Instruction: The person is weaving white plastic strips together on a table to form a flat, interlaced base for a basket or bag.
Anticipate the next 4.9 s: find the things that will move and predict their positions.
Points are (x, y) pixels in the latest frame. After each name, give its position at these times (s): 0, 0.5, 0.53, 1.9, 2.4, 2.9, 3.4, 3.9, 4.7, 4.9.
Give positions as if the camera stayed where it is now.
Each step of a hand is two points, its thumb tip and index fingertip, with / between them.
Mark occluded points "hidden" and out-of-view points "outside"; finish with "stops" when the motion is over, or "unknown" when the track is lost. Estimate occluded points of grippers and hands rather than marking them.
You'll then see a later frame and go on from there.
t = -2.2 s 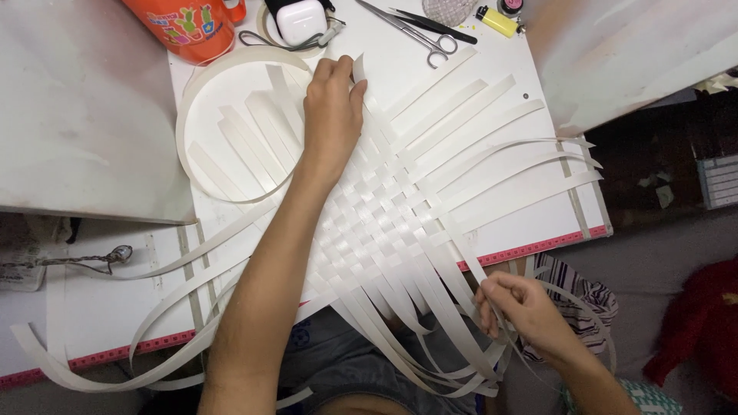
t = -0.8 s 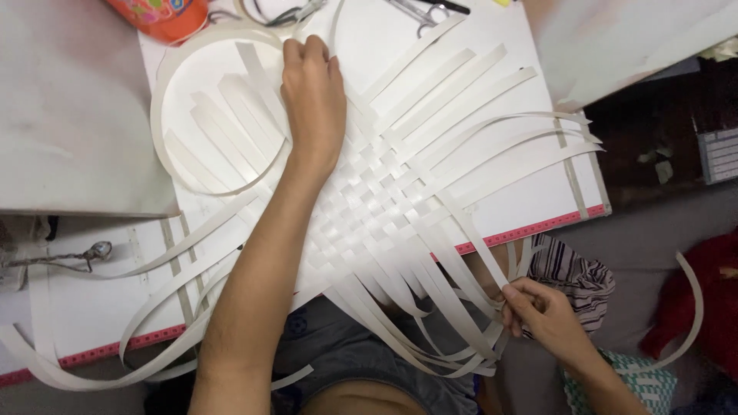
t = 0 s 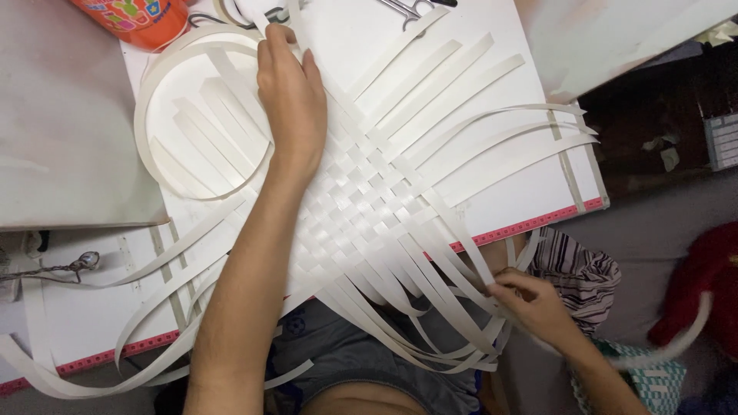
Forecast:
white plastic strip: (415, 182) (468, 225) (479, 233) hidden hidden hidden hidden (411, 262) stops
white plastic strip: hidden hidden hidden (437, 257) (446, 257) (574, 262) (598, 281) (477, 305) (455, 263) (449, 263)
left hand: (304, 57)/(293, 36) (465, 166)/(462, 156) (469, 179)/(466, 164) unknown
right hand: (491, 294)/(484, 294) (475, 280)/(461, 279) (472, 280)/(462, 283) (442, 274)/(441, 274) (465, 255)/(459, 257) (569, 263)/(579, 257) (620, 317)/(612, 288) (484, 316)/(485, 334) (464, 279)/(450, 286) (460, 278)/(447, 292)

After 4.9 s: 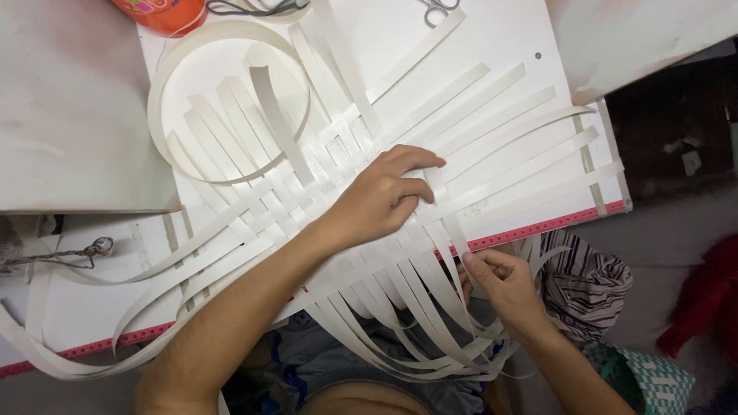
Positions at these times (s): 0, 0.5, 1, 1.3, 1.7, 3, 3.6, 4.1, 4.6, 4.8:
white plastic strip: (461, 242) (458, 243) (457, 238) (454, 234) (463, 231) (479, 229) (504, 233) (499, 236) (482, 233) (475, 223)
left hand: (411, 190)/(428, 205) (396, 172)/(423, 171) (396, 174)/(421, 162) (392, 171)/(420, 158) (387, 165)/(417, 153) (437, 158)/(437, 165) (466, 163)/(451, 167) (465, 157)/(473, 162) (414, 120)/(436, 108) (423, 112)/(436, 111)
right hand: (470, 255)/(457, 268) (469, 266)/(462, 286) (470, 254)/(462, 281) (464, 255)/(462, 279) (474, 249)/(473, 290) (494, 252)/(483, 286) (519, 268)/(515, 258) (509, 274)/(500, 281) (498, 265)/(491, 292) (488, 252)/(479, 291)

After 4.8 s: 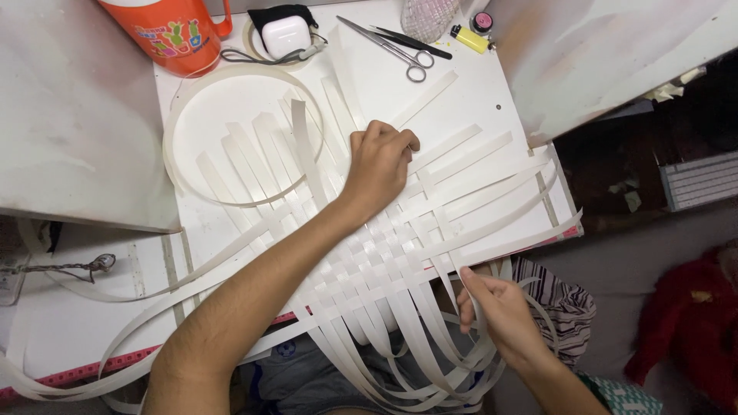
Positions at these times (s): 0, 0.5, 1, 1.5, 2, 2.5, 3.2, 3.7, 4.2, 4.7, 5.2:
white plastic strip: (451, 246) (437, 229) (436, 219) (424, 219) (425, 221) (436, 223) (446, 224) (438, 227) stops
left hand: (404, 153)/(415, 151) (396, 163)/(425, 141) (392, 127)/(395, 128) (376, 117)/(376, 102) (371, 116)/(376, 102) (378, 120)/(378, 106) (402, 141)/(395, 142) (415, 186)/(404, 159) (412, 179)/(397, 161) (397, 149)/(397, 156) (393, 150)/(395, 159)
right hand: (464, 270)/(460, 306) (447, 255)/(445, 296) (461, 271)/(450, 291) (458, 276)/(448, 294) (457, 274)/(447, 294) (474, 290)/(464, 280) (483, 304)/(475, 304) (468, 293)/(461, 297) (464, 290)/(456, 292) stops

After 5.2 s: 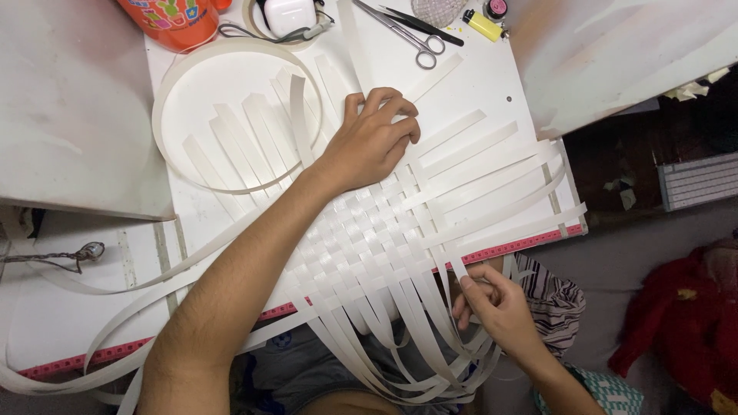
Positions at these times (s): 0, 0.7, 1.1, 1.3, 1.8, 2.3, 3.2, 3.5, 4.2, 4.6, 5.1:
white plastic strip: (429, 81) (429, 81) (426, 82) (426, 82) (413, 90) stops
left hand: (402, 136)/(404, 146) (418, 138)/(405, 141) (419, 139)/(408, 140) (420, 140)/(409, 140) (377, 128)/(410, 136) (388, 126)/(405, 128) (402, 125)/(407, 112) (387, 104)/(402, 90) (345, 102)/(374, 89) (350, 112)/(371, 98) (340, 100)/(366, 96)
right hand: (463, 285)/(455, 285) (461, 284)/(452, 286) (460, 282)/(453, 286) (460, 282)/(451, 287) (462, 281)/(454, 285) (466, 282)/(455, 280) (470, 284)/(460, 286) (474, 283)/(464, 289) (457, 265)/(452, 295) (467, 276)/(457, 282) (457, 268)/(453, 291)

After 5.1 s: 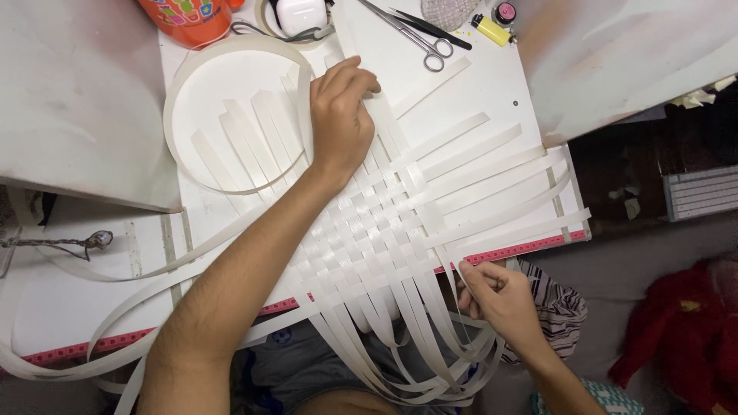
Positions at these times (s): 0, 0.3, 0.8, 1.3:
white plastic strip: (422, 91) (422, 91) (422, 91) (453, 120)
left hand: (352, 97)/(378, 93) (354, 99)/(382, 99) (361, 101)/(390, 94) (395, 126)/(421, 119)

